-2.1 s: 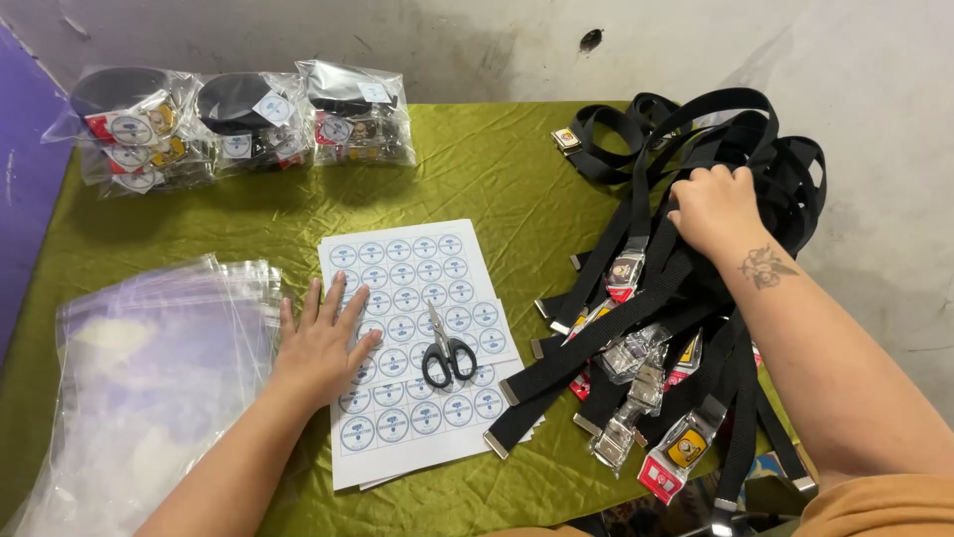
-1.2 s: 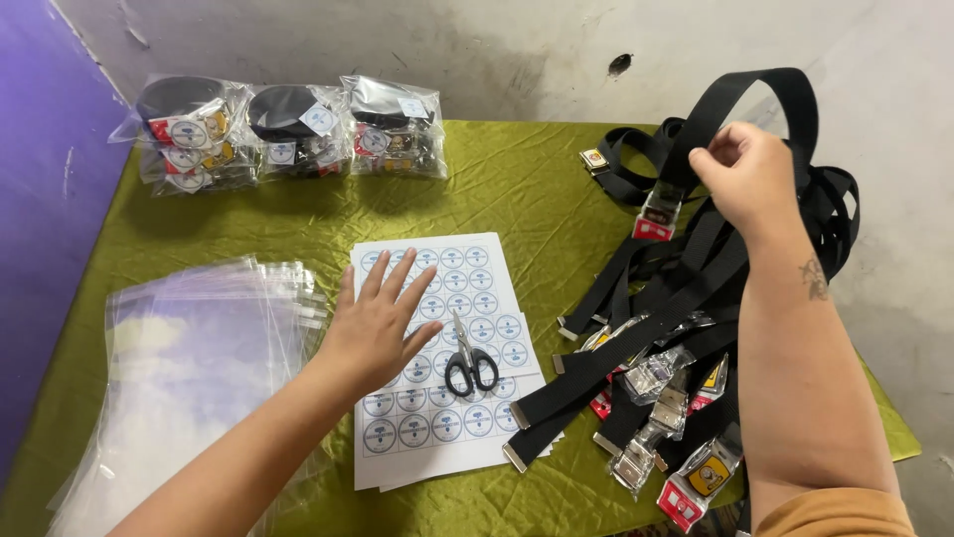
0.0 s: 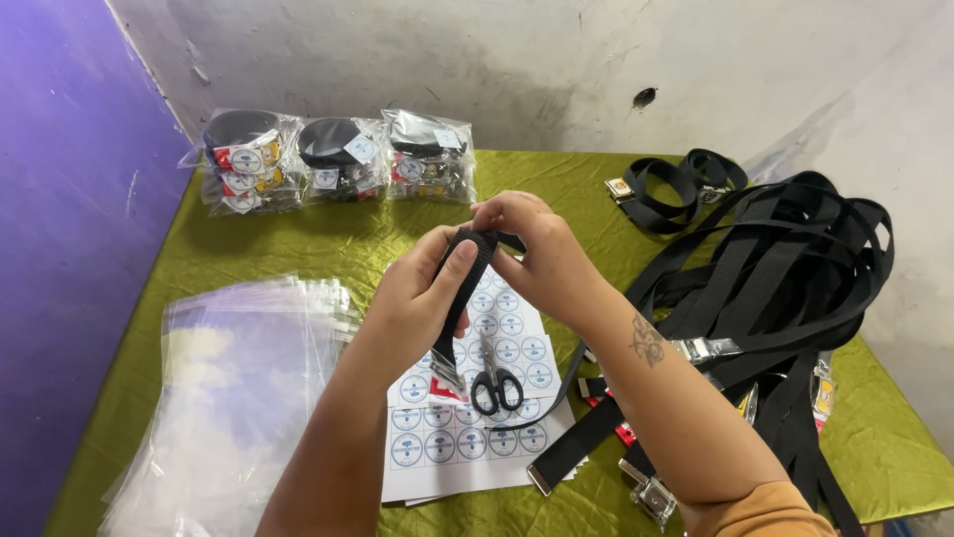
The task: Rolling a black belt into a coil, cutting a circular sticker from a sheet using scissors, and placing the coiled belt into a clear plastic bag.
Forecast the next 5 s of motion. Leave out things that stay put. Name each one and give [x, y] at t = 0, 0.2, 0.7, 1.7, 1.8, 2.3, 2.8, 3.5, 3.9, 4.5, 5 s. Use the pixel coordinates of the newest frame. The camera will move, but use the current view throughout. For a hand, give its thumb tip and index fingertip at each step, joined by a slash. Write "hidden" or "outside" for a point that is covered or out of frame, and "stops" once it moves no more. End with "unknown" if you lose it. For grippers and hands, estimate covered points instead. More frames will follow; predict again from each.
black webbing belt with metal buckle and red tag: [471, 254] [475, 257] [438, 174] [586, 115] [593, 147] [466, 251] [455, 287] [508, 343] [497, 355] [409, 315] [471, 326]
left hand: [470, 244]/[491, 252] [467, 259]/[486, 253] [344, 223]/[362, 200] [486, 287]/[487, 256] [491, 299]/[495, 294] [459, 260]/[459, 260] [450, 247]/[466, 247] [489, 402]/[528, 375] [428, 228]/[479, 290] [445, 265]/[432, 198] [490, 349]/[508, 268]
right hand: [483, 246]/[473, 226] [478, 251]/[467, 232] [540, 217]/[536, 221] [688, 0]/[649, 12] [715, 21]/[685, 4] [535, 264]/[522, 234] [484, 303]/[476, 294] [494, 284]/[486, 270] [506, 300]/[498, 293] [491, 293]/[489, 287] [524, 261]/[525, 270]

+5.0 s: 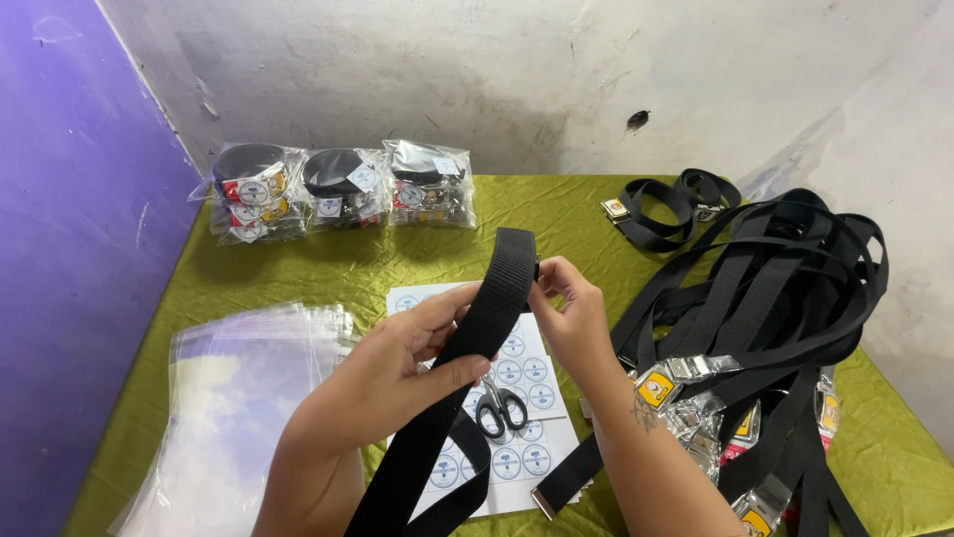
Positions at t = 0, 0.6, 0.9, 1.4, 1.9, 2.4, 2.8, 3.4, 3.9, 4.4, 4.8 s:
black webbing belt with metal buckle and red tag: [470, 346] [516, 358] [526, 359] [552, 353] [541, 335] [492, 330] [480, 337] [491, 351] [489, 343] [474, 342] [503, 333]
left hand: [487, 367]/[503, 288] [509, 398]/[534, 321] [507, 410]/[527, 332] [549, 400]/[542, 293] [540, 369]/[553, 340] [500, 291]/[511, 298] [503, 312]/[488, 279] [526, 309]/[496, 242] [486, 268]/[481, 279] [469, 259]/[473, 261] [510, 303]/[497, 286]
right hand: [520, 281]/[521, 290] [558, 259]/[565, 263] [578, 251]/[613, 218] [577, 258]/[573, 249] [582, 250]/[590, 248] [548, 286]/[520, 251] [534, 281]/[523, 270] [519, 289]/[523, 274] [500, 319]/[503, 278] [498, 312]/[509, 257] [521, 290]/[521, 290]

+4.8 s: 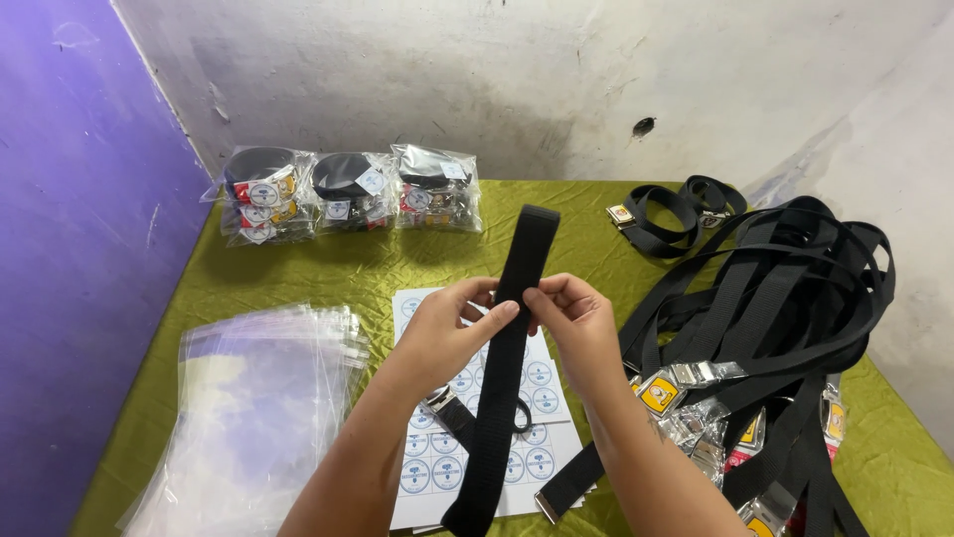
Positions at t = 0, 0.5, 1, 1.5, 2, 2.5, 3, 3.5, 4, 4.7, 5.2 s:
black webbing belt with metal buckle and red tag: [508, 336] [487, 344] [491, 357] [529, 331] [560, 321] [492, 306] [491, 326] [486, 332] [539, 290] [567, 296] [542, 302]
left hand: [516, 305]/[503, 288] [502, 294]/[502, 301] [519, 320]/[506, 303] [540, 313]/[548, 315] [541, 323]/[560, 336] [472, 265]/[481, 303] [495, 274]/[490, 316] [484, 271]/[460, 307] [514, 297]/[520, 301] [518, 312]/[536, 325] [540, 332]/[517, 314]
right hand: [527, 293]/[527, 293] [509, 304]/[502, 279] [539, 294]/[534, 270] [576, 282]/[566, 252] [638, 271]/[603, 230] [549, 324]/[540, 290] [505, 334]/[513, 295] [483, 355]/[479, 338] [571, 281]/[563, 271] [611, 280]/[586, 241] [587, 281]/[551, 275]

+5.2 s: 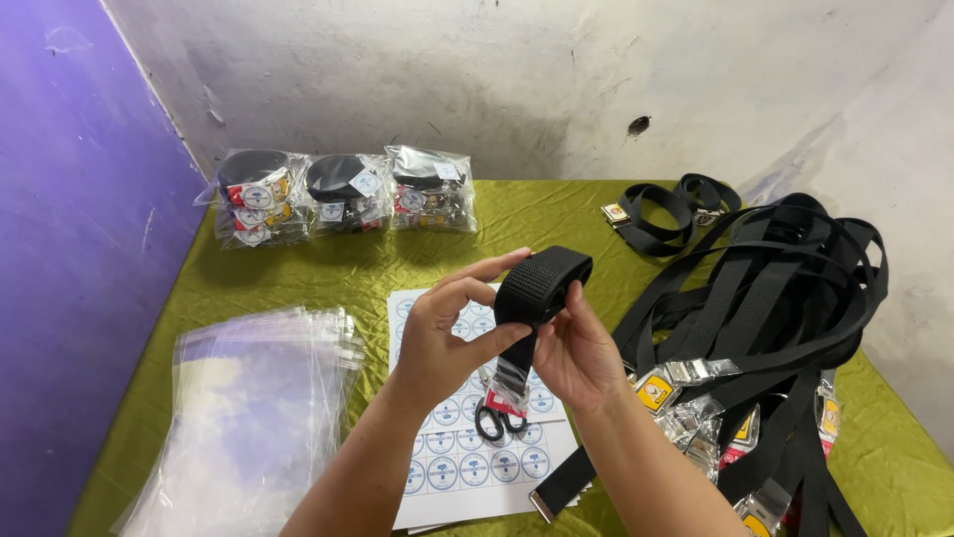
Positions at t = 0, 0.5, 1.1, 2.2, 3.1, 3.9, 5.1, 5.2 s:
black webbing belt with metal buckle and red tag: [532, 301] [485, 307] [473, 321] [500, 290] [476, 291] [489, 338] [511, 315] [517, 313]
clear plastic bag: hidden hidden hidden hidden hidden [261, 442] [395, 390] [405, 382]
left hand: [530, 331]/[507, 313] [492, 296]/[476, 267] [484, 283]/[469, 259] [494, 338]/[472, 226] [467, 285]/[453, 254] [320, 368]/[299, 347] [408, 410]/[432, 364] [450, 420]/[459, 356]
right hand: [578, 280]/[543, 275] [523, 296]/[488, 283] [473, 340]/[475, 311] [542, 290]/[516, 291] [494, 313]/[497, 278] [500, 360]/[501, 328] [516, 320]/[515, 320] [519, 318]/[518, 318]

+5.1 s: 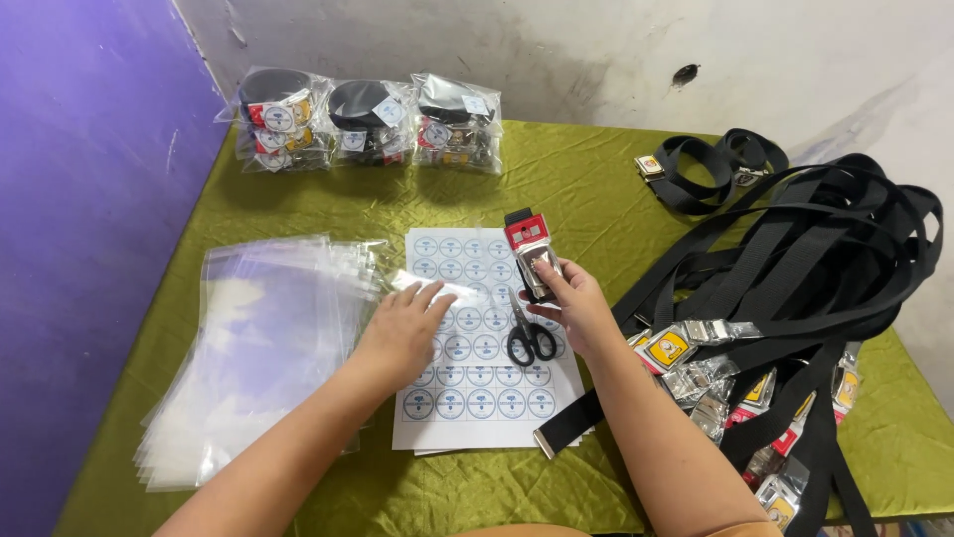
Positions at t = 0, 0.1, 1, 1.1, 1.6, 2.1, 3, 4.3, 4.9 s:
black webbing belt with metal buckle and red tag: [532, 257] [538, 255] [539, 254] [537, 253] [511, 259] [494, 281] [501, 288] [502, 278] [503, 275]
clear plastic bag: [410, 321] [421, 313] [423, 286] [418, 283] [423, 276] [416, 277] [411, 246] [428, 247] [440, 233]
left hand: [421, 341]/[448, 299] [462, 354]/[475, 292] [448, 298]/[452, 278] [442, 293]/[443, 271] [421, 285]/[420, 273] [439, 296]/[433, 298] [461, 305]/[475, 278] [477, 319]/[498, 282] [420, 281]/[406, 270]
right hand: [537, 261]/[535, 263] [540, 259]/[539, 261] [541, 261]/[541, 259] [539, 263]/[539, 259] [519, 282]/[524, 256] [512, 300]/[510, 274] [503, 292]/[505, 291] [499, 302]/[515, 269] [503, 304]/[514, 267]

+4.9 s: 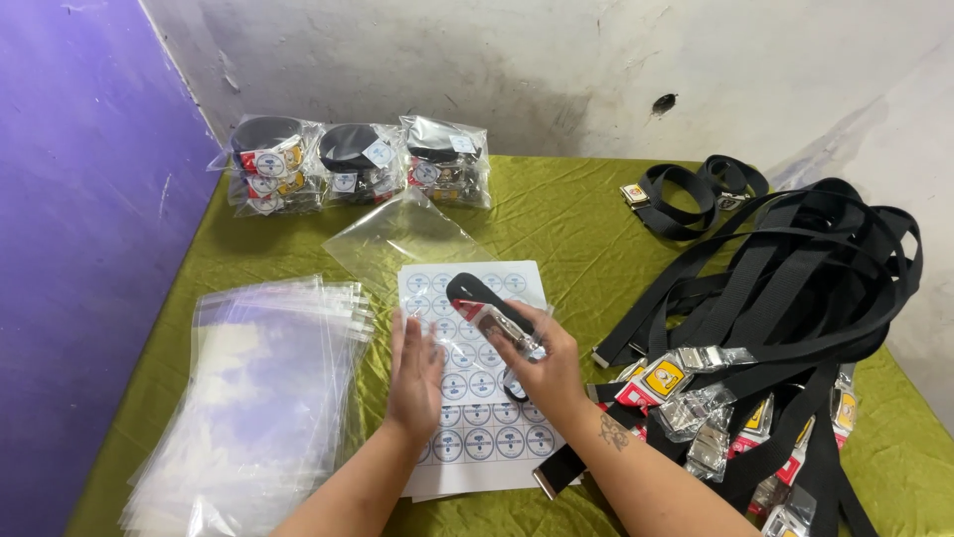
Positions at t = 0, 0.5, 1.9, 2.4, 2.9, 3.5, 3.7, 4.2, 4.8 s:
black webbing belt with metal buckle and red tag: [493, 313] [476, 325] [460, 305] [445, 308] [466, 304] [461, 308] stops
clear plastic bag: [429, 273] [434, 299] [443, 288] [462, 319] [477, 323] [478, 330] stops
left hand: [411, 323]/[397, 310] [458, 340]/[458, 314] [480, 358]/[464, 302] [412, 324]/[433, 298] [452, 346]/[454, 318] [444, 338]/[429, 311] [458, 348]/[434, 302] [447, 354]/[427, 325] [451, 340]/[451, 312]
right hand: [494, 343]/[504, 305] [473, 362]/[490, 308] [490, 354]/[489, 327] [466, 370]/[469, 325] [481, 358]/[484, 328] [499, 356]/[457, 334] [491, 372]/[473, 310] [483, 363]/[479, 316] [483, 364]/[473, 334]

